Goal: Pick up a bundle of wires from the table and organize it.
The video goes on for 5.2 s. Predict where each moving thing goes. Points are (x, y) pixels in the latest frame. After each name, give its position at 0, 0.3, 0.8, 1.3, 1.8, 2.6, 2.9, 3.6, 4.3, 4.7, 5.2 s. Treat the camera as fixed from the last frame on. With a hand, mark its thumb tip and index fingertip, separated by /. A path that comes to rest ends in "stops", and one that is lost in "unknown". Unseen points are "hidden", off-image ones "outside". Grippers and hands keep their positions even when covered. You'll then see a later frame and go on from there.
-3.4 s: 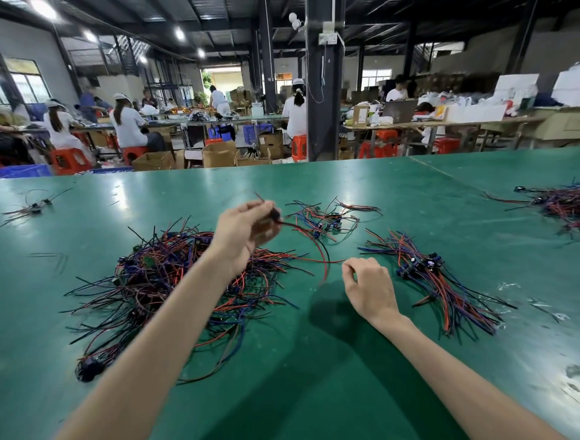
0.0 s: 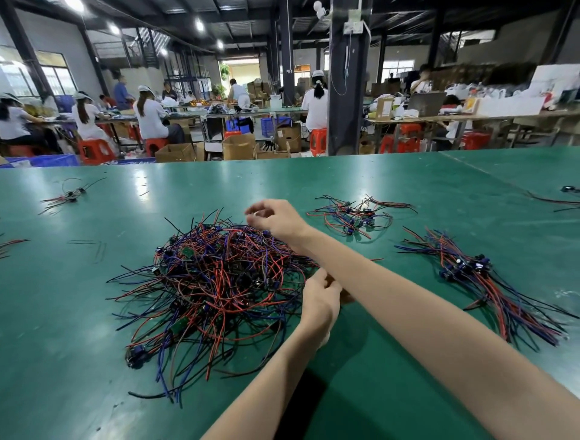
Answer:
black module with red and blue wires: (263, 213) (316, 208) (354, 219) hidden hidden hidden hidden hidden hidden hidden hidden
black module with red, black and blue wires: hidden hidden hidden hidden hidden (268, 195) (349, 272) (362, 283) (368, 292) (371, 297) (363, 288)
right hand: (248, 219)/(248, 217) (320, 205)/(306, 206) (358, 215)/(361, 207) (358, 262)/(360, 239) (368, 271)/(362, 262) (372, 268)/(365, 269) (360, 265)/(355, 270) (361, 274)/(361, 277) (359, 276)/(355, 277) (364, 273)/(362, 280) (356, 290)/(355, 285)

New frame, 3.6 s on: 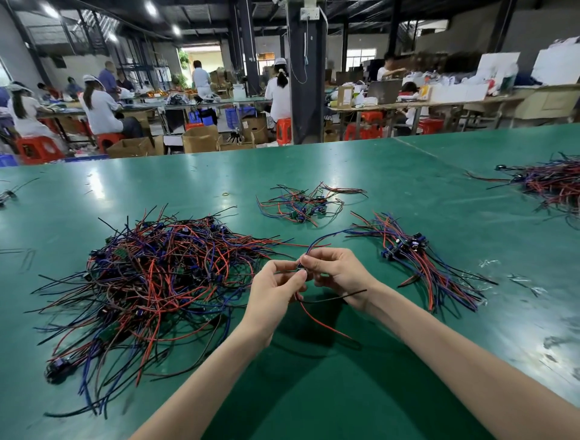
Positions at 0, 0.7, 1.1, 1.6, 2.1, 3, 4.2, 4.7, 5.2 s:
black module with red, black and blue wires: (301, 270) (306, 278) (308, 284) (300, 275) (315, 262) (332, 271) (327, 268) (323, 273) (321, 276)
left hand: (304, 273)/(299, 268) (306, 277)/(305, 276) (306, 274)/(307, 278) (294, 266)/(296, 264) (311, 246)/(311, 243) (328, 255)/(328, 248) (307, 219)/(309, 216) (296, 216)/(295, 217) (296, 217)/(292, 219)
right hand: (299, 261)/(300, 264) (297, 264)/(293, 265) (301, 260)/(299, 267) (293, 277)/(292, 273) (307, 246)/(312, 256) (325, 264)/(323, 267) (321, 259)/(321, 264) (315, 263)/(313, 271) (311, 266)/(311, 273)

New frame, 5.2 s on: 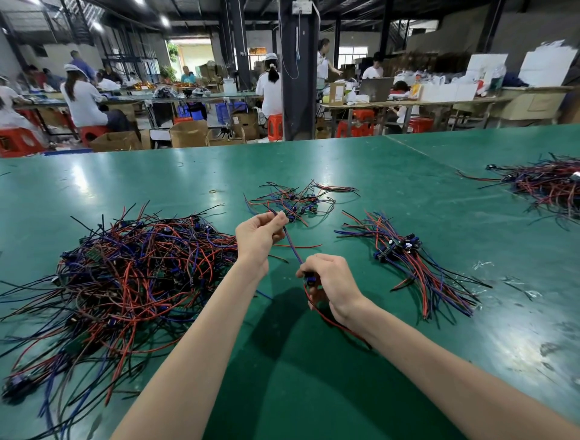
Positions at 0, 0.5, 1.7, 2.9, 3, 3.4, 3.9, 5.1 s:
left hand: (285, 216)/(280, 219) (282, 218)/(279, 220) (266, 211)/(272, 216) (267, 207)/(270, 212) (266, 208)/(272, 209) (265, 204)/(265, 209) (263, 204)/(270, 206) (259, 205)/(265, 207)
right hand: (300, 268)/(300, 276) (300, 271)/(306, 282) (300, 273)/(304, 282) (299, 276)/(302, 282) (301, 276)/(303, 283) (297, 276)/(299, 283) (292, 274)/(290, 285) (294, 272)/(291, 278)

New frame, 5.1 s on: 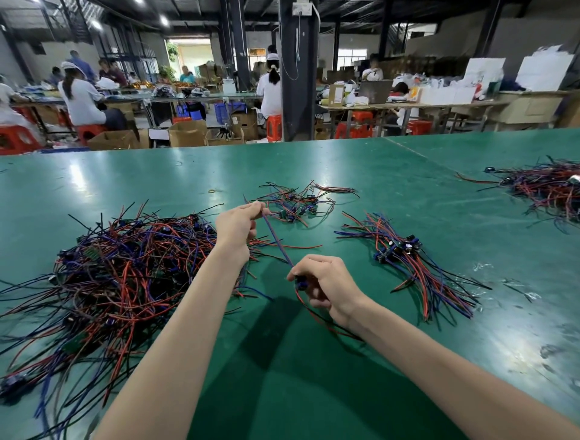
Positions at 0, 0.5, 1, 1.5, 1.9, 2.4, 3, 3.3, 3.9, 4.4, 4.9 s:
black module with red, black and blue wires: (300, 283) (291, 287) (308, 254) (301, 264) (298, 264) (296, 262) (307, 255) (330, 245) stops
left hand: (258, 205)/(265, 208) (261, 198)/(268, 202) (280, 219)/(287, 227) (299, 278)/(305, 278) (294, 282)/(305, 280) (292, 277)/(301, 280) (303, 284)/(310, 282) (318, 296)/(328, 296) (318, 300)/(331, 291) (319, 303)/(331, 300) (329, 306)/(343, 307)
right hand: (294, 273)/(291, 279) (283, 279)/(286, 280) (304, 262)/(299, 249) (299, 261)/(297, 257) (298, 261)/(295, 262) (290, 270)/(289, 266) (301, 265)/(298, 257) (322, 254)/(320, 246) stops

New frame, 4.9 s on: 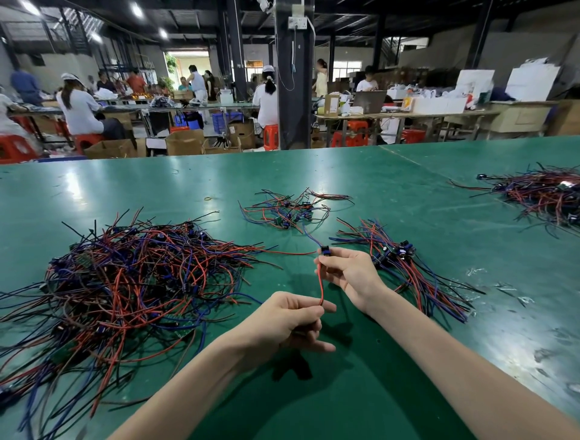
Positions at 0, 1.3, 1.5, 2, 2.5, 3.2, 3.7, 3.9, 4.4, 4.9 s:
black module with red, black and blue wires: (325, 251) (328, 249) (327, 249) (338, 232) (329, 236) (313, 246) (288, 259) (304, 254) (322, 249) (334, 242)
left hand: (323, 309)/(337, 311) (332, 321)/(341, 329) (334, 316)/(340, 329) (306, 317)/(310, 333) (328, 321)/(324, 340) (317, 291)/(327, 303) (300, 287)/(309, 289) (305, 296)/(315, 292) (315, 297)/(326, 306) (316, 302)/(333, 297)
right hand: (318, 260)/(317, 254) (322, 258)/(320, 252) (321, 258)/(318, 253) (329, 239)/(328, 234) (323, 246)/(326, 237) (305, 257)/(308, 247) (286, 272)/(289, 256) (296, 268)/(297, 256) (313, 261)/(313, 251) (324, 253)/(325, 245)

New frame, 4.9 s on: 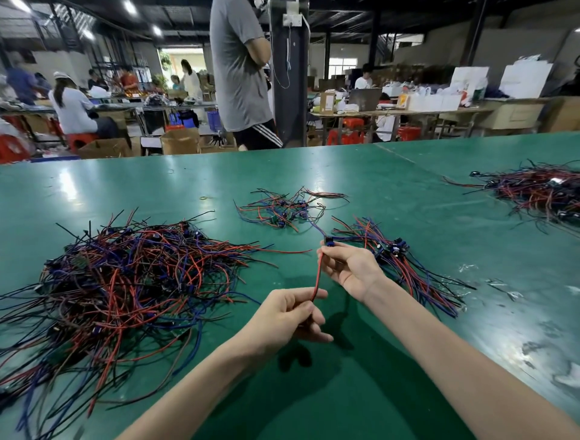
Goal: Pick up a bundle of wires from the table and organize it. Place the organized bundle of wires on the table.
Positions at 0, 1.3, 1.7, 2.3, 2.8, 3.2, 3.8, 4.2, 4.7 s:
black module with red, black and blue wires: (329, 242) (332, 242) (336, 241) (338, 238) (330, 245) (322, 250) (334, 233) (390, 222) (389, 243)
left hand: (311, 301)/(328, 296) (317, 313)/(318, 319) (307, 307)/(315, 319) (298, 303)/(301, 316) (316, 288)/(313, 306) (319, 297)/(316, 317) (315, 314)/(316, 333) (318, 290)/(328, 323) (317, 297)/(329, 325)
right hand: (319, 252)/(320, 245) (323, 252)/(324, 244) (326, 251)/(327, 244) (328, 247)/(329, 240) (322, 255)/(323, 249) (315, 261)/(315, 255) (325, 242)/(325, 237) (387, 235)/(388, 225) (401, 245)/(393, 230)

